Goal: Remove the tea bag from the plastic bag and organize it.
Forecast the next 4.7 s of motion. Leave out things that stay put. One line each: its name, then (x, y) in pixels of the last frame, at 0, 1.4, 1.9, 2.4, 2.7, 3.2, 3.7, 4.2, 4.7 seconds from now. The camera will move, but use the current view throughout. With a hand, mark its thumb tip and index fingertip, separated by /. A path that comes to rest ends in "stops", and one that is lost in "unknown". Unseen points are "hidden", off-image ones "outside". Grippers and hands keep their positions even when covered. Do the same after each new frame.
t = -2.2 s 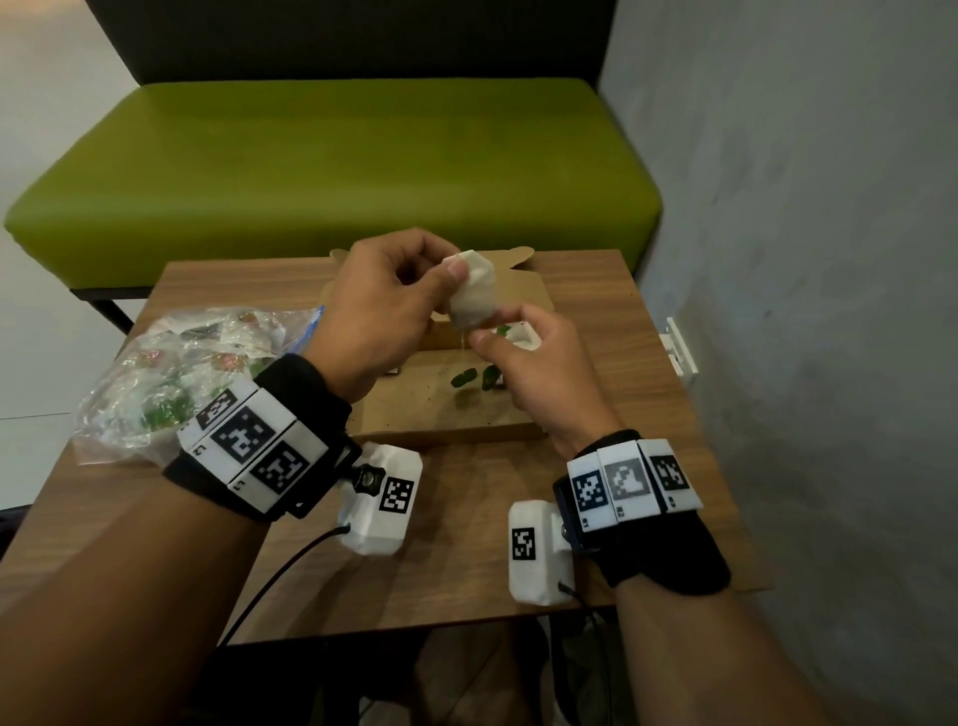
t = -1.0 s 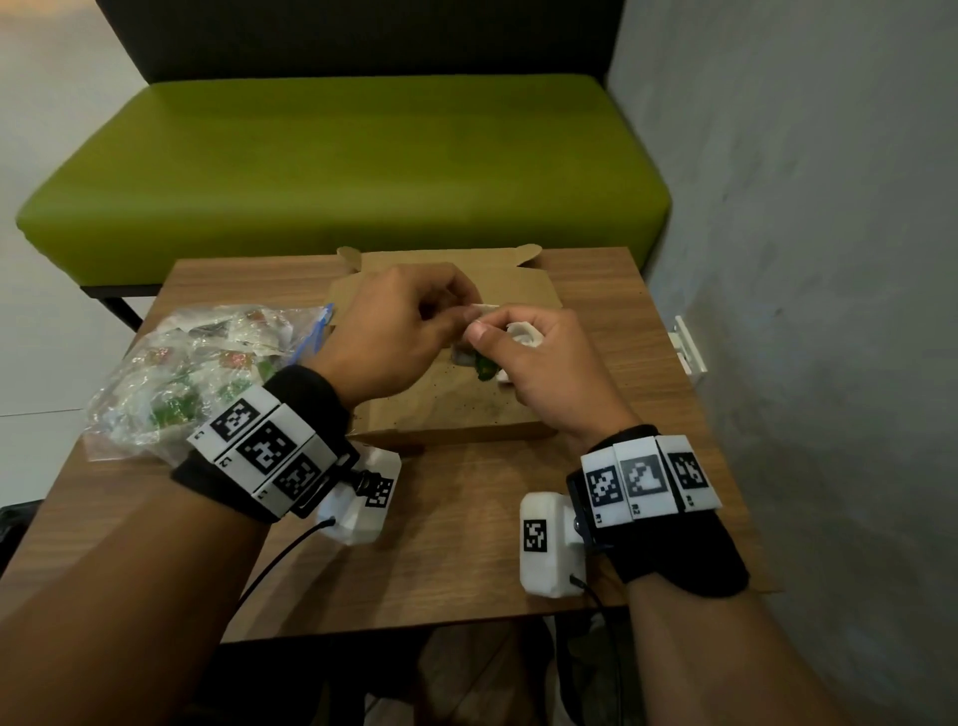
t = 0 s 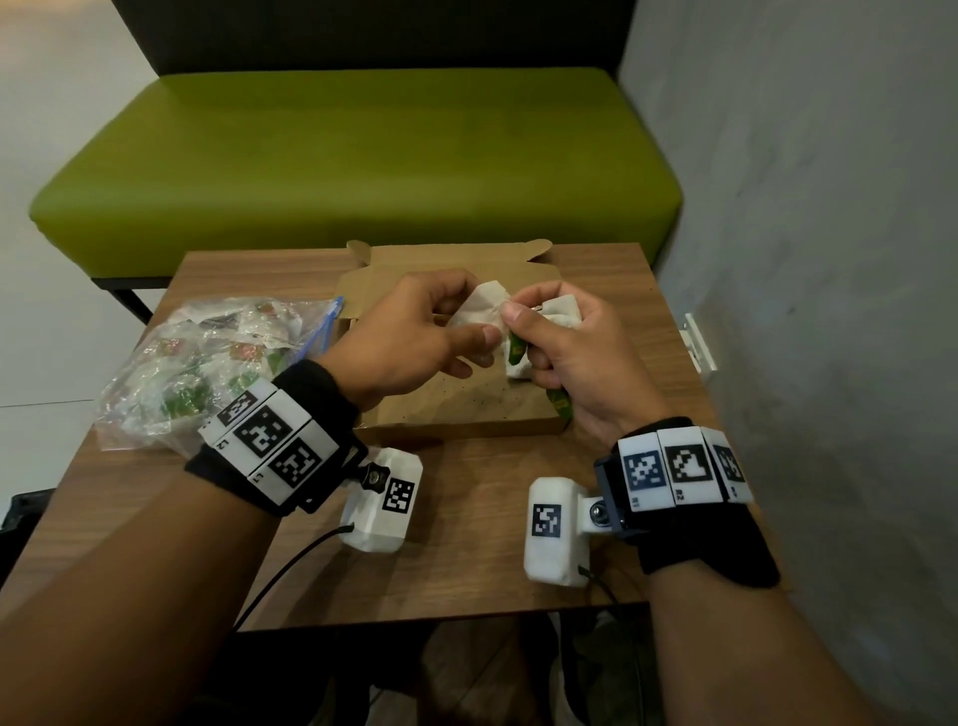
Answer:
white tea bag with green tag: (481, 311) (496, 329) (511, 306) (508, 310) (526, 343) (525, 365) (533, 376) stops
bunch of white tea bags: (557, 313) (548, 315) (573, 307) (565, 318) (594, 339) (586, 349) (596, 337) (561, 340) (576, 337)
left hand: (501, 330)/(502, 316) (503, 315)/(487, 306) (503, 297)/(506, 309) (503, 300)/(497, 296) (518, 334)/(513, 323) (519, 348)/(514, 342) (583, 300)/(557, 319) (561, 338)/(545, 331) (540, 309)/(525, 315)
right hand: (504, 310)/(514, 307) (496, 302)/(498, 306) (521, 298)/(536, 287) (520, 302)/(514, 297) (543, 332)/(547, 338) (541, 356)/(557, 344) (649, 266)/(561, 301) (559, 301)/(530, 287) (579, 276)/(547, 294)

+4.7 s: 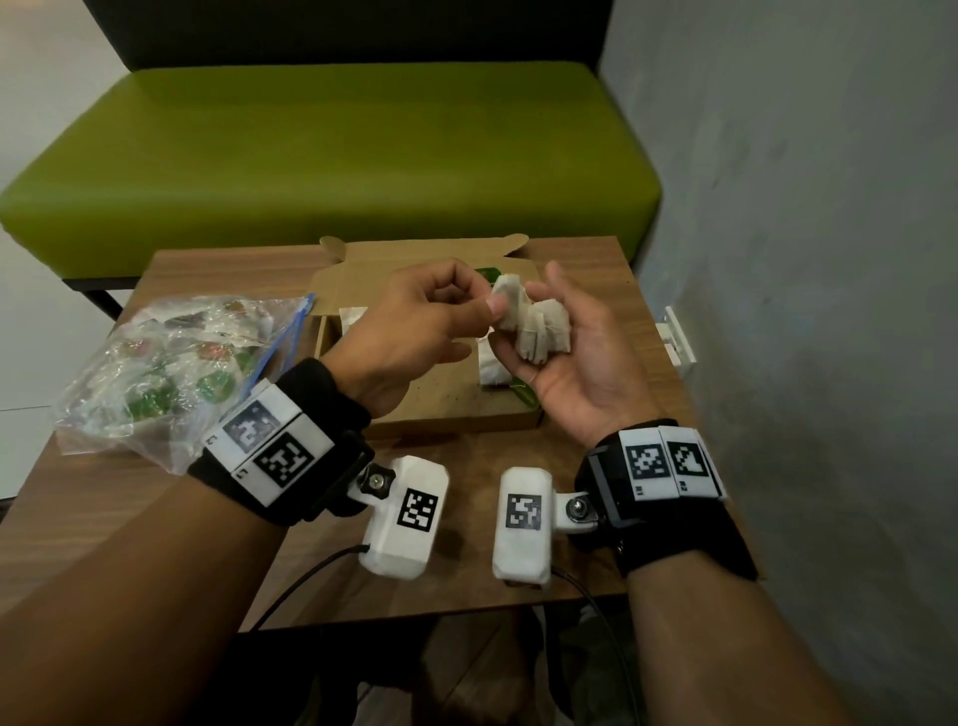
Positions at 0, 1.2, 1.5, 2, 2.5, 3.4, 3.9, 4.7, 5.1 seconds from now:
white tea bag with green tag: (507, 301) (474, 330) (487, 334) (494, 319) (501, 359) (496, 374) stops
white tea bag with green tag: hidden hidden hidden hidden hidden hidden (509, 306) (479, 306) (468, 283)
bunch of white tea bags: (545, 329) (533, 323) (546, 316) (559, 312) (580, 315) (567, 319) (556, 318) (562, 309) (549, 331)
left hand: (506, 302)/(491, 308) (484, 274)/(478, 273) (480, 318)/(478, 321) (478, 313)/(475, 320) (488, 351)/(483, 356) (548, 254)/(519, 281) (508, 302)/(503, 311) (486, 271)/(492, 292) (466, 252)/(479, 253)
right hand: (546, 268)/(515, 287) (475, 312)/(479, 321) (490, 305)/(495, 306) (509, 301)/(514, 268) (546, 288)/(538, 300) (630, 236)/(530, 261) (544, 293)/(526, 260) (504, 288)/(519, 299) (543, 315)/(556, 299)

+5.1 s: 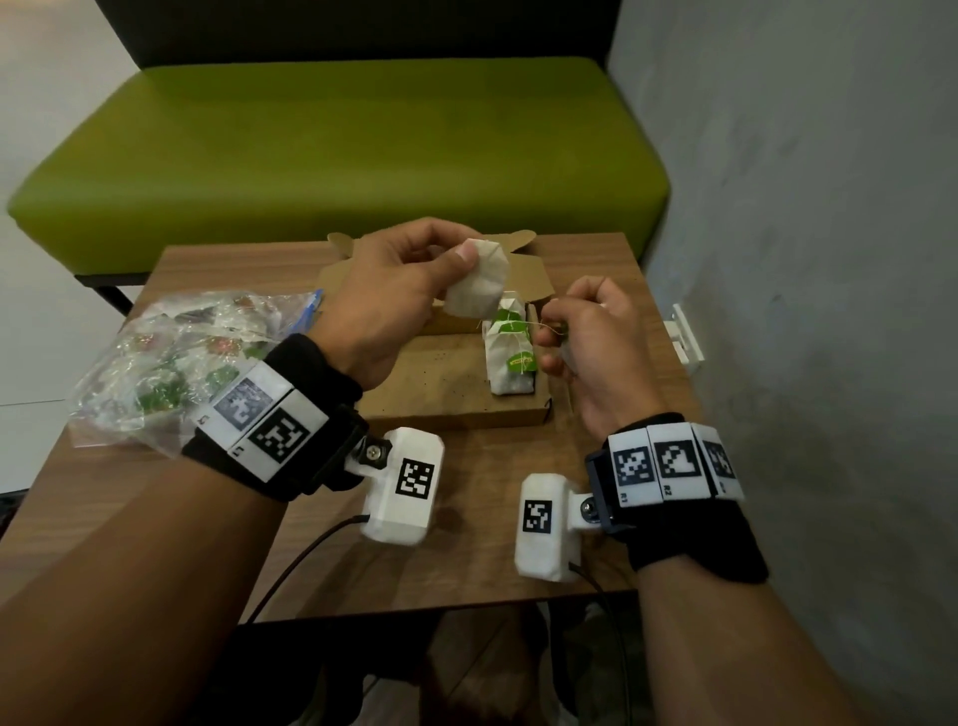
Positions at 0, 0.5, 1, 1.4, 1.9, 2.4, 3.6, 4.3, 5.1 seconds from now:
white tea bag with green tag: (476, 278) (422, 232) (481, 268) (462, 272) (467, 237) (464, 267) (457, 318) (456, 299) (515, 381)
bunch of white tea bags: (557, 328) (576, 320) (537, 328) (515, 336) (531, 332) (531, 329) (539, 309) (563, 301) (607, 271)
left hand: (474, 248)/(487, 248) (411, 198)/(415, 204) (481, 230)/(492, 227) (453, 236)/(461, 239) (441, 213)/(452, 232) (463, 222)/(471, 256) (476, 263)/(479, 284) (470, 291)/(476, 276) (514, 365)/(515, 358)
right hand: (551, 311)/(564, 295) (537, 278)/(519, 310) (487, 305)/(472, 326) (465, 312)/(443, 337) (485, 297)/(466, 339) (484, 288)/(483, 352) (482, 292)/(496, 298) (517, 269)/(510, 288) (554, 242)/(554, 219)

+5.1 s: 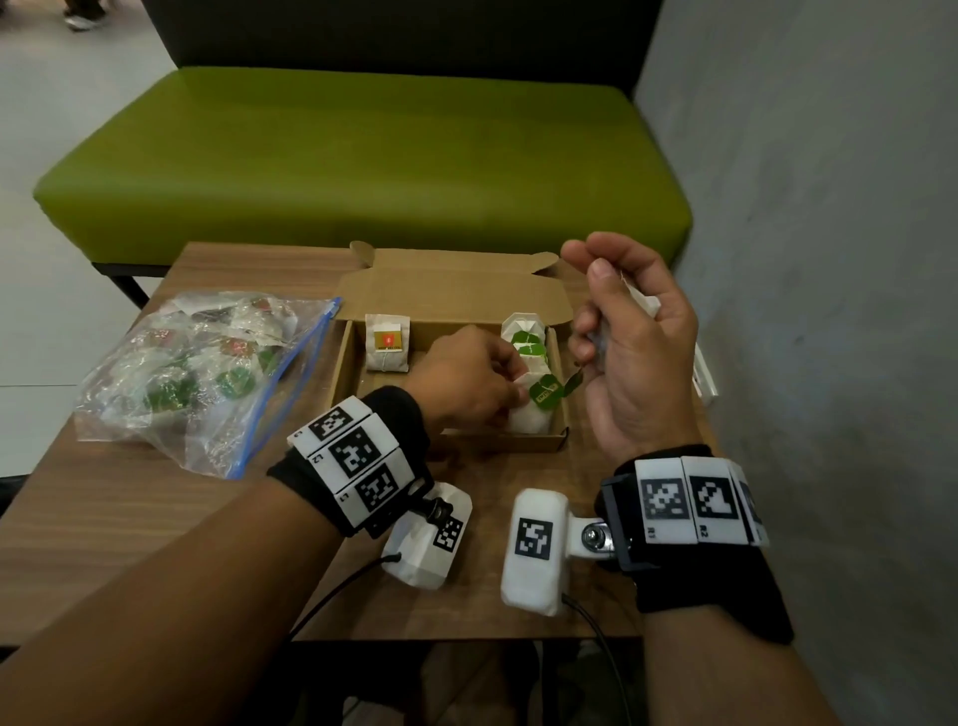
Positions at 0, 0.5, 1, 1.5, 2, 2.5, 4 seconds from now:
white tea bag with green tag: hidden hidden (565, 310) (515, 295) (510, 317) (454, 290) (487, 253)
left hand: (531, 389)/(533, 383) (526, 376)/(524, 370) (588, 335)/(547, 312) (534, 296)/(511, 297) (535, 311)/(505, 298) (467, 265)/(445, 286) (466, 224)/(469, 244)
right hand: (587, 270)/(589, 247) (581, 278)/(578, 260) (668, 246)/(551, 241) (548, 280)/(529, 271) (539, 266)/(508, 274) (542, 298)/(535, 295) (474, 317)/(455, 356)

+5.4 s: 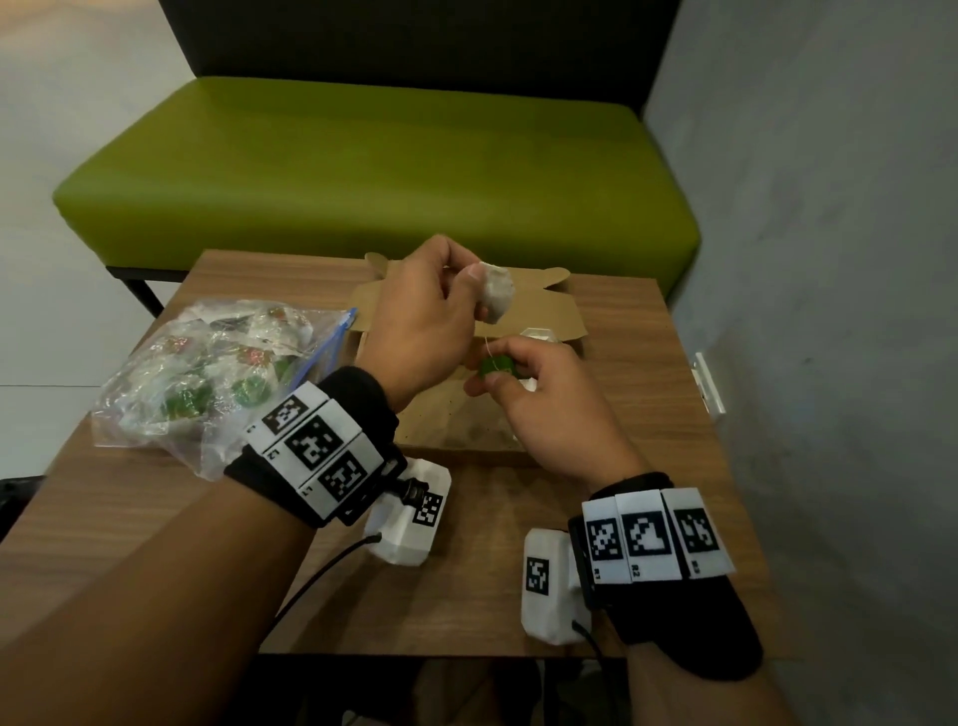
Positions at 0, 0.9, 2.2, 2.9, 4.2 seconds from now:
white tea bag with green tag: (493, 292) (484, 347) (487, 343) (495, 327) (544, 422)
white tea bag with green tag: (527, 385) (562, 354) (572, 351) (563, 355) hidden
left hand: (474, 262)/(482, 275) (501, 336)/(499, 339) (504, 303)/(498, 317) (499, 261)/(502, 272) (540, 427)/(533, 416)
right hand: (483, 367)/(461, 357) (515, 333)/(503, 316) (528, 317)/(516, 325) (510, 309)/(510, 320) (647, 241)/(607, 286)

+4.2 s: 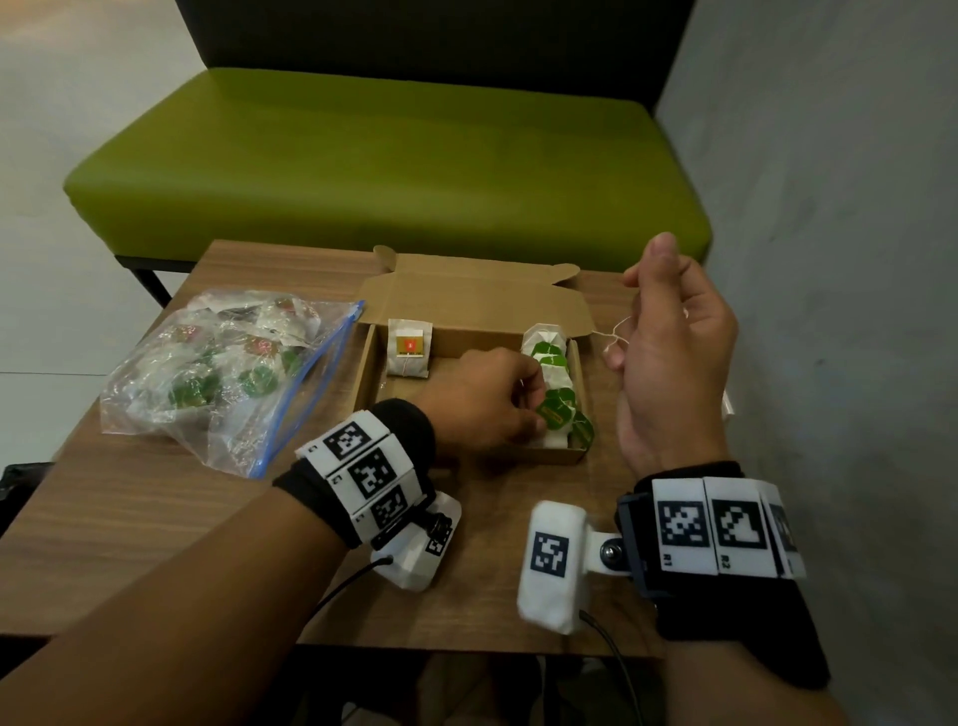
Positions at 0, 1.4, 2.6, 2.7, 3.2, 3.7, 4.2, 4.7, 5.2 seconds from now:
white tea bag with green tag: hidden (555, 294) (519, 280) (529, 293) (491, 299) (477, 258) (480, 339) (483, 305) (484, 280)
left hand: (548, 423)/(541, 411) (546, 278)/(554, 267) (507, 238)/(506, 255) (518, 251)/(516, 272) (495, 257)/(503, 269) (471, 213)/(490, 234) (524, 319)/(504, 336) (486, 268)/(486, 299) (476, 239)/(492, 271)
right hand: (664, 235)/(621, 280) (583, 274)/(568, 269) (533, 284)/(532, 275) (534, 287)/(528, 285) (522, 298)/(526, 309) (509, 322)/(492, 344) (531, 302)/(508, 339) (489, 334)/(468, 339) (482, 345)/(483, 330)

